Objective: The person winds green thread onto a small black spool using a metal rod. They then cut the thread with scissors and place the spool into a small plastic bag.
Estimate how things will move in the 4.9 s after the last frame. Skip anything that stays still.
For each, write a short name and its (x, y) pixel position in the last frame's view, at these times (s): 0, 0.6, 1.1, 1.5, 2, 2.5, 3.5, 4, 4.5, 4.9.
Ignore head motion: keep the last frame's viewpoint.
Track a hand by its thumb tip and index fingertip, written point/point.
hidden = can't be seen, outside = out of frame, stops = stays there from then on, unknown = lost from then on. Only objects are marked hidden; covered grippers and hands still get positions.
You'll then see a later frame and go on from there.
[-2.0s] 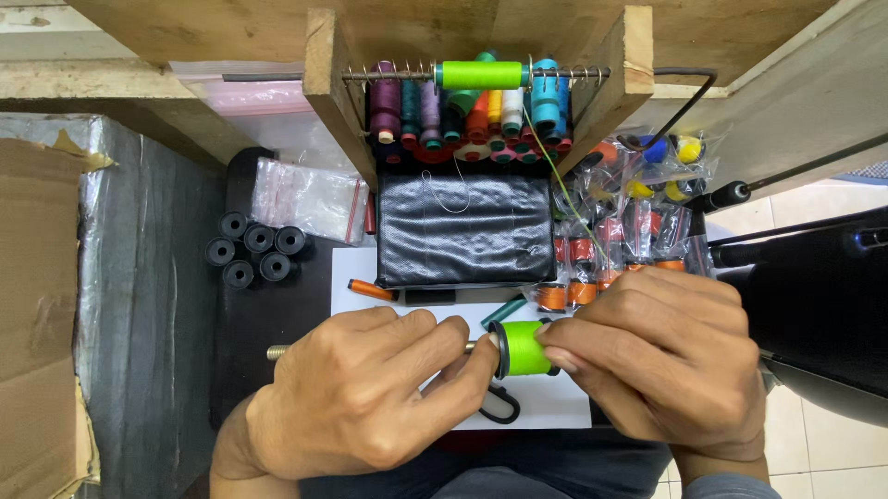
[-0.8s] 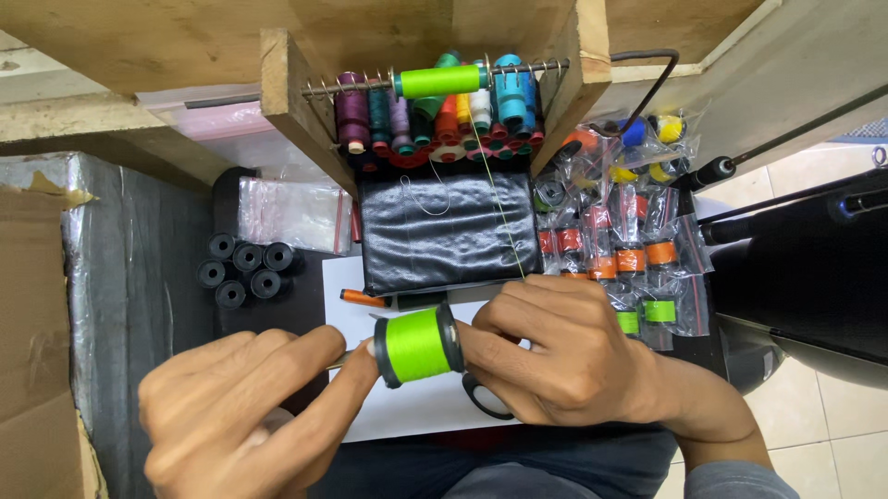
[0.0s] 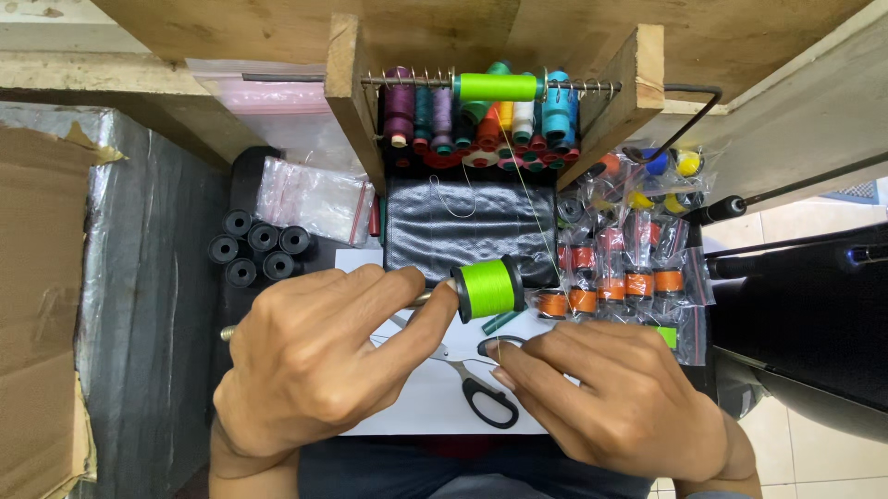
small black spool with green thread: (488, 288) (535, 349) (533, 361) (493, 308) (516, 321) (528, 344) (487, 304) (522, 321) (534, 341) (544, 350)
threaded metal rod: (364, 309) (410, 350) (404, 355) (364, 320) (389, 335) (404, 347) (357, 324) (397, 340) (411, 352) (419, 356)
strand of green thread: (540, 229) (576, 225) (565, 202) (528, 205) (556, 227) (566, 210) (533, 211) (580, 218) (587, 213) (579, 207)
left hand: (430, 292)/(444, 297) (491, 344)/(499, 347) (490, 368)/(492, 359) (441, 306)/(448, 314) (469, 326)/(471, 326) (484, 343)/(492, 342) (427, 309)/(442, 314) (479, 335)/(480, 330) (503, 365)/(499, 346) (509, 369)/(505, 354)
right hand: (502, 373)/(498, 352) (562, 372)/(562, 363) (552, 312)/(549, 308) (496, 330)/(534, 331) (544, 388)/(547, 383) (557, 363)/(555, 347) (490, 353)/(524, 350) (556, 372)/(557, 366) (560, 348)/(559, 337) (567, 339)/(565, 329)

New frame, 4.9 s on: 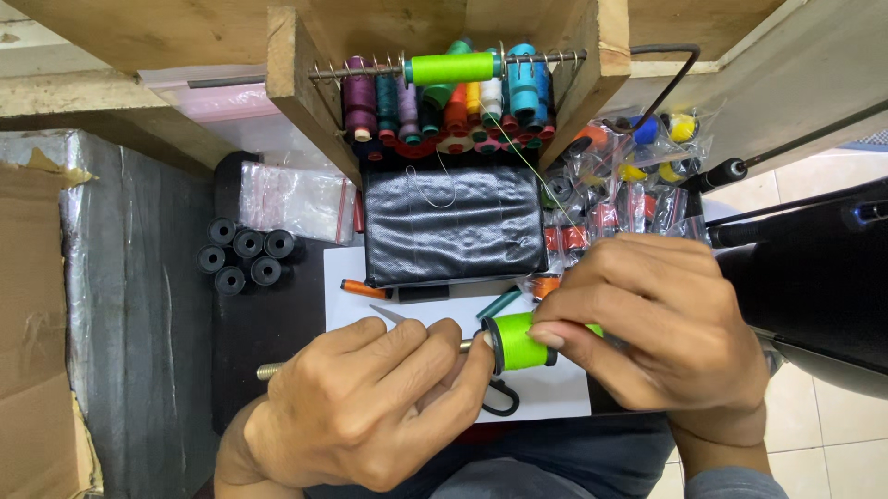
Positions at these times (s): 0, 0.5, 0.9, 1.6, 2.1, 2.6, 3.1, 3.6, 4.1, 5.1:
small black spool with green thread: (520, 341) (525, 358) (460, 302) (508, 313) (519, 329) (523, 323) (526, 328) (529, 339) (503, 333) (534, 351)
threaded metal rod: (391, 356) (390, 367) (329, 329) (380, 338) (388, 345) (395, 341) (398, 343) (396, 351) (364, 350) (401, 360)
strand of green thread: (547, 189) (533, 171) (504, 169) (565, 189) (558, 184) (532, 197) (532, 195) (530, 186) (522, 173) (559, 215)
left hand: (484, 364)/(481, 348) (489, 364)/(481, 364) (392, 306)/(410, 317) (465, 320)/(468, 323) (480, 355)/(478, 339) (475, 332)/(484, 332) (477, 335)/(485, 321) (475, 346)/(484, 331) (454, 350)/(458, 329) (477, 350)/(493, 342)
right hand: (540, 329)/(542, 317) (528, 290)/(534, 293) (496, 269)/(504, 288) (551, 356)/(547, 340) (561, 307)/(555, 308) (550, 303)/(545, 294) (549, 299)/(543, 294) (554, 293)/(547, 293) (519, 284)/(508, 281) (560, 403)/(575, 397)

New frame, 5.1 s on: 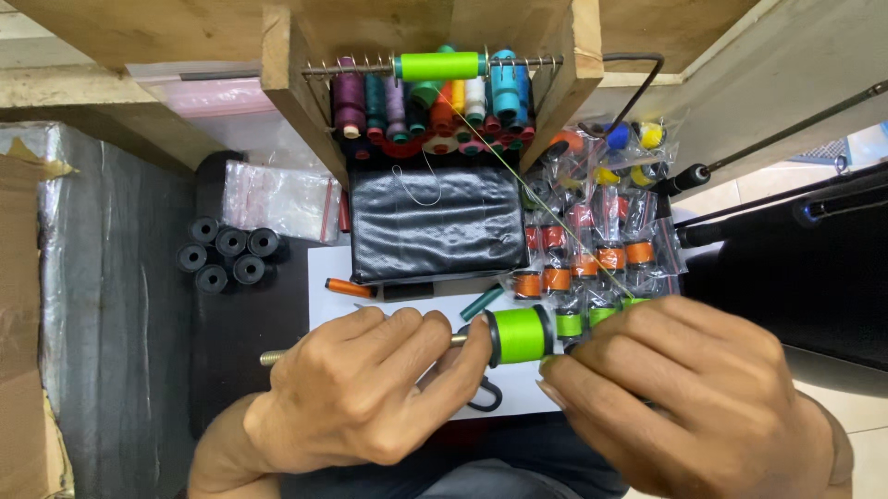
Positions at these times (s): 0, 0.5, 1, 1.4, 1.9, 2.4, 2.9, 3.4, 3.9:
small black spool with green thread: (519, 335) (493, 336) (487, 348) (465, 330) (467, 351) (476, 373) (445, 351) (463, 376) (467, 381)
threaded metal rod: (391, 347) (375, 346) (367, 359) (343, 349) (348, 373) (352, 392) (321, 377) (337, 400) (341, 401)
strand of green thread: (541, 205) (529, 182) (502, 166) (461, 184) (510, 205) (500, 193) (497, 200) (520, 207) (481, 201)
left hand: (465, 335)/(480, 329) (440, 338)/(459, 328) (432, 349)/(451, 341) (418, 339)/(428, 326) (422, 361)/(432, 346) (418, 380)/(436, 366) (388, 354)/(405, 346) (409, 386)/(427, 368) (415, 391)/(429, 373)
right hand: (544, 381)/(558, 377) (512, 345)/(536, 324) (500, 308)/(510, 290) (495, 318)/(504, 335) (510, 415)/(514, 399) (503, 331)/(500, 318) (466, 371)/(493, 362) (500, 406)/(510, 382) (487, 341)/(487, 328)

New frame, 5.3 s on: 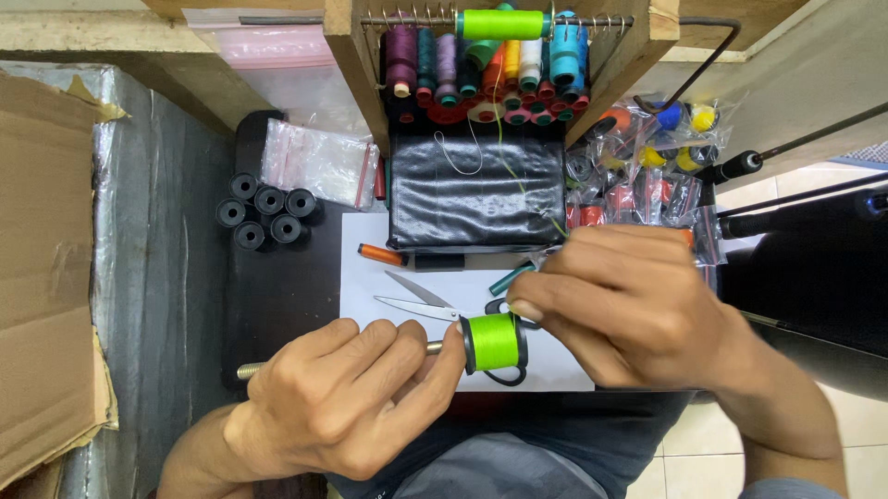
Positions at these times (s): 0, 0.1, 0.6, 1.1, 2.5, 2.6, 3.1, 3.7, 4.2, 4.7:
small black spool with green thread: (493, 341) (490, 341) (486, 333) (491, 349) (488, 345) (489, 347) (475, 329) (493, 349) (475, 327) (491, 353)
strand of green thread: (511, 169) (507, 171) (531, 176) (527, 171) (553, 161) (544, 167) (548, 173) (561, 169) (531, 177) (546, 170)
left hand: (437, 345)/(455, 335) (435, 349)/(453, 335) (436, 339)/(450, 326) (437, 351)/(454, 340) (432, 344)/(452, 338) (435, 354)/(452, 339) (418, 334)/(440, 321) (439, 354)/(455, 343) (422, 335)/(440, 319) (435, 356)/(456, 345)
right hand: (521, 299)/(523, 291) (508, 291)/(499, 296) (514, 409)/(523, 386) (517, 331)/(527, 320) (514, 320)/(513, 310) (510, 315)/(510, 306) (492, 349)/(517, 349) (520, 346)/(526, 341) (487, 365)/(507, 364) (508, 336)/(519, 333)

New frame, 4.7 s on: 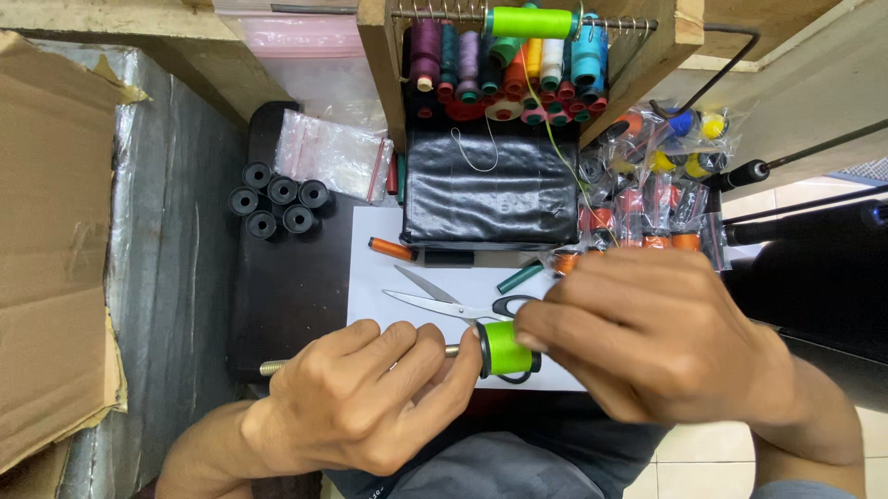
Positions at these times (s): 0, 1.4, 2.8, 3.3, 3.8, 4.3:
strand of green thread: (570, 166) (551, 157) (559, 162) (553, 161) (565, 178) (570, 163)
left hand: (451, 347)/(470, 338) (470, 366)/(469, 344) (469, 368)/(471, 346) (464, 364)/(469, 342) (469, 349)/(468, 332) (472, 380)/(477, 346)
right hand: (527, 328)/(536, 326) (513, 314)/(516, 309) (523, 319)/(528, 313) (500, 301)/(492, 305) (510, 407)/(518, 388) (527, 335)/(534, 318)

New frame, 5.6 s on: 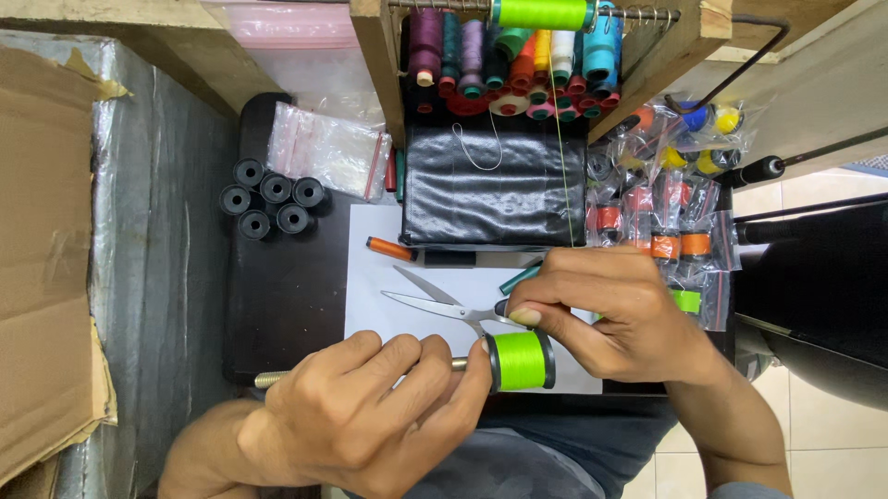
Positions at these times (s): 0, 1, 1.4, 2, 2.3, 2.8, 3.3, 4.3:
small black spool with green thread: (519, 360) (522, 350) (518, 344) (509, 332) (515, 349) (515, 360) stops
threaded metal rod: (390, 370) (394, 358) (390, 357) (384, 348) (388, 365) (386, 374) stops
strand of green thread: (563, 161) (548, 161) (547, 166) (553, 182) (580, 185) (558, 173) (525, 158) (548, 179)
left hand: (476, 386)/(482, 353) (471, 361)/(480, 342) (461, 352)/(474, 336) (459, 341)/(472, 324) (474, 373)/(479, 341) (472, 378)/(478, 350) (452, 372)/(469, 351) (470, 392)/(479, 355)
right hand: (520, 304)/(513, 311) (526, 307)/(508, 311) (527, 307)/(504, 313) (513, 423)/(528, 407) (534, 400)/(541, 386) (531, 347)/(535, 331) (495, 303)/(489, 315) (514, 359)/(535, 344)

